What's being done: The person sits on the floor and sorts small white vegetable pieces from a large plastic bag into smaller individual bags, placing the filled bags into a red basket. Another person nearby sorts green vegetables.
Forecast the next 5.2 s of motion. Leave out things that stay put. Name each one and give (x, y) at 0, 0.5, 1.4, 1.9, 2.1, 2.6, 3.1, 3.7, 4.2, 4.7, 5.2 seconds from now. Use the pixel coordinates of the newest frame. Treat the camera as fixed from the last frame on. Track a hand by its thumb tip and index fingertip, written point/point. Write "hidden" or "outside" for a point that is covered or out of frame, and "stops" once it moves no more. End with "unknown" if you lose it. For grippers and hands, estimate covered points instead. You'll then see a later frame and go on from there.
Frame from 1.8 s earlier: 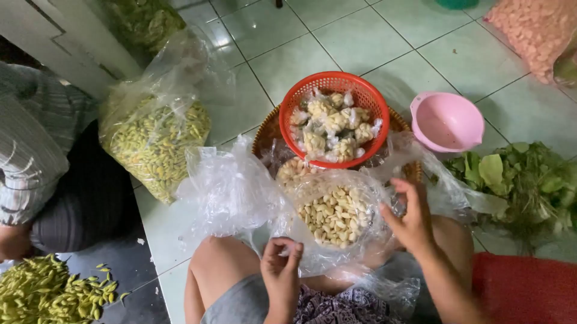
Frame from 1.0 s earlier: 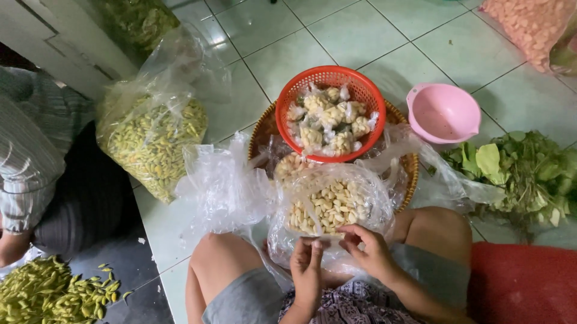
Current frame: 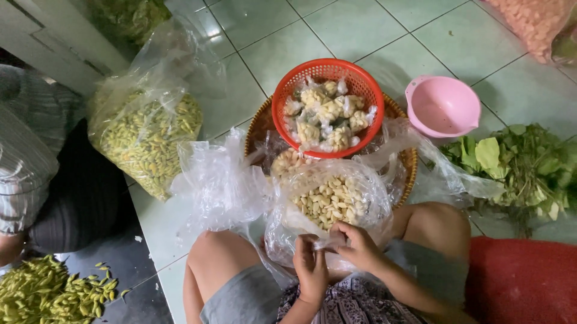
small clear plastic bag: (314, 234) (335, 214) (324, 231) (315, 234) (320, 230) (326, 232) (302, 217) (312, 218) (311, 219) (311, 213) (307, 213)
left hand: (319, 244)/(320, 242) (331, 251)/(332, 245) (320, 240)/(319, 233) (313, 237)/(308, 232) (320, 236)/(318, 231) (330, 257)/(332, 251) (306, 233)/(302, 229) (312, 234)/(309, 231) (316, 233)/(314, 224) (313, 227)/(312, 226) (309, 227)/(309, 224)
right hand: (329, 247)/(334, 245) (338, 235)/(344, 229) (338, 239)/(334, 229) (330, 243)/(325, 246) (336, 231)/(329, 226) (338, 232)/(333, 228) (312, 199)/(305, 185) (327, 212)/(318, 199) (318, 220)/(308, 211) (320, 212)/(316, 197) (341, 231)/(328, 214)

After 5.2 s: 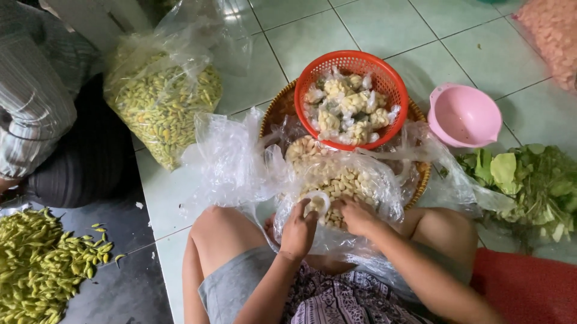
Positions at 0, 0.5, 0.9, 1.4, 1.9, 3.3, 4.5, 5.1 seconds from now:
small clear plastic bag: (315, 205) (320, 207) (317, 209) (318, 201) (317, 202) (318, 198) (322, 209) (344, 202)
left hand: (315, 219)/(315, 215) (320, 220)/(318, 215) (320, 219)/(319, 218) (318, 213)/(317, 213) (317, 215)/(317, 216) (321, 211)/(319, 212) (324, 218)/(323, 220) (336, 210)/(326, 190)
right hand: (345, 227)/(333, 209) (345, 212)/(343, 206) (322, 209)/(314, 206) (333, 232)/(329, 215) (341, 222)/(337, 212) (340, 230)/(337, 220) (320, 206)/(322, 202) (355, 210)/(355, 209)

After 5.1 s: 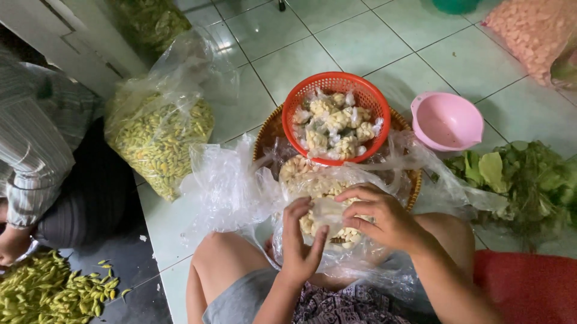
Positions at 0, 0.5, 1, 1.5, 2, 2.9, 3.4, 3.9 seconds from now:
small clear plastic bag: (325, 216) (317, 188) (292, 172) (283, 166) stops
small clear plastic bag: hidden hidden hidden (404, 192) (360, 228) (341, 228) (337, 224) (328, 230)
left hand: (325, 225)/(314, 206) (319, 199)/(318, 185) (297, 180)/(289, 162) (364, 247)/(360, 230) (340, 224)/(342, 227) (332, 240)/(333, 245) (334, 248)/(335, 244) (338, 252)/(334, 252)
right hand: (343, 223)/(344, 222) (473, 160)/(467, 162) (382, 201)/(377, 186) (401, 202)/(401, 188) (375, 222)/(375, 225) (345, 248)/(347, 247) (345, 241)/(346, 239) (342, 240)/(348, 236)

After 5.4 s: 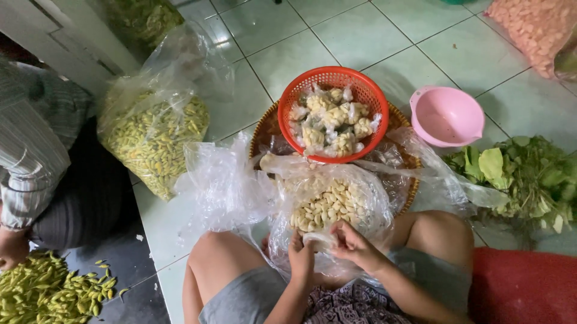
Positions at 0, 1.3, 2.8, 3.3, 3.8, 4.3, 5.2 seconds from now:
small clear plastic bag: (319, 239) (319, 220) (316, 216) (314, 222) stops
left hand: (315, 241)/(310, 220) (315, 238)/(321, 234) (316, 233)/(317, 220) (317, 233)/(317, 227) stops
right hand: (332, 254)/(331, 235) (338, 205)/(336, 202) (335, 221)/(327, 205) (324, 225)/(316, 216) (319, 219)/(320, 213) (325, 222)/(326, 216) (324, 219)/(321, 212)

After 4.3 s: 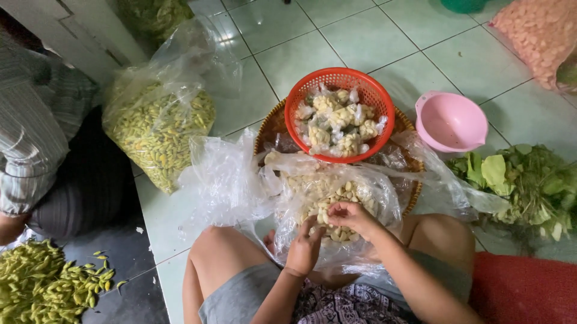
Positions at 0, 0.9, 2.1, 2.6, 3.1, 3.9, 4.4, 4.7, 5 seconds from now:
left hand: (317, 235)/(323, 228) (316, 237)/(322, 226) (313, 229)/(316, 227) (309, 233)/(313, 227) (315, 233)/(316, 231) (316, 233)/(317, 232) (305, 232)/(310, 229) (316, 231)/(316, 223) (315, 230)/(317, 225)
right hand: (328, 223)/(329, 216) (327, 219)/(324, 212) (339, 202)/(337, 192) (341, 222)/(332, 221) (324, 224)/(314, 218) (322, 219)/(318, 212) (333, 208)/(327, 203) (343, 236)/(335, 225) (342, 222)/(339, 215)

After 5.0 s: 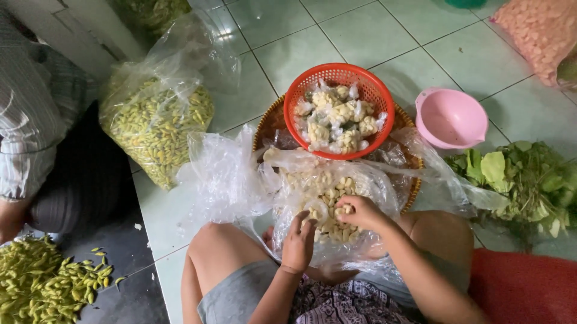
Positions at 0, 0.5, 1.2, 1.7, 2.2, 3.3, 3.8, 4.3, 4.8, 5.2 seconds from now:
small clear plastic bag: (315, 212) (313, 218) (318, 207) (320, 212) (318, 217) (326, 196) (286, 115) (291, 135) stops
small clear plastic bag: hidden hidden hidden hidden hidden hidden hidden hidden (314, 247) (325, 238)
left hand: (313, 227)/(315, 222) (316, 228)/(318, 223) (317, 213)/(319, 212) (311, 227)/(320, 222) (320, 228)/(323, 221) (319, 172)/(319, 177) (279, 92)/(278, 95) (270, 200)/(242, 181) (310, 245)/(302, 233) (298, 241)/(302, 242)
right hand: (340, 218)/(337, 212) (322, 223)/(311, 208) (322, 236)/(326, 229) (340, 219)/(338, 212) (328, 219)/(316, 205) (353, 187)/(350, 177) (373, 215)/(371, 208) (373, 233)/(369, 227) (321, 261)/(313, 234) (341, 234)/(337, 238)

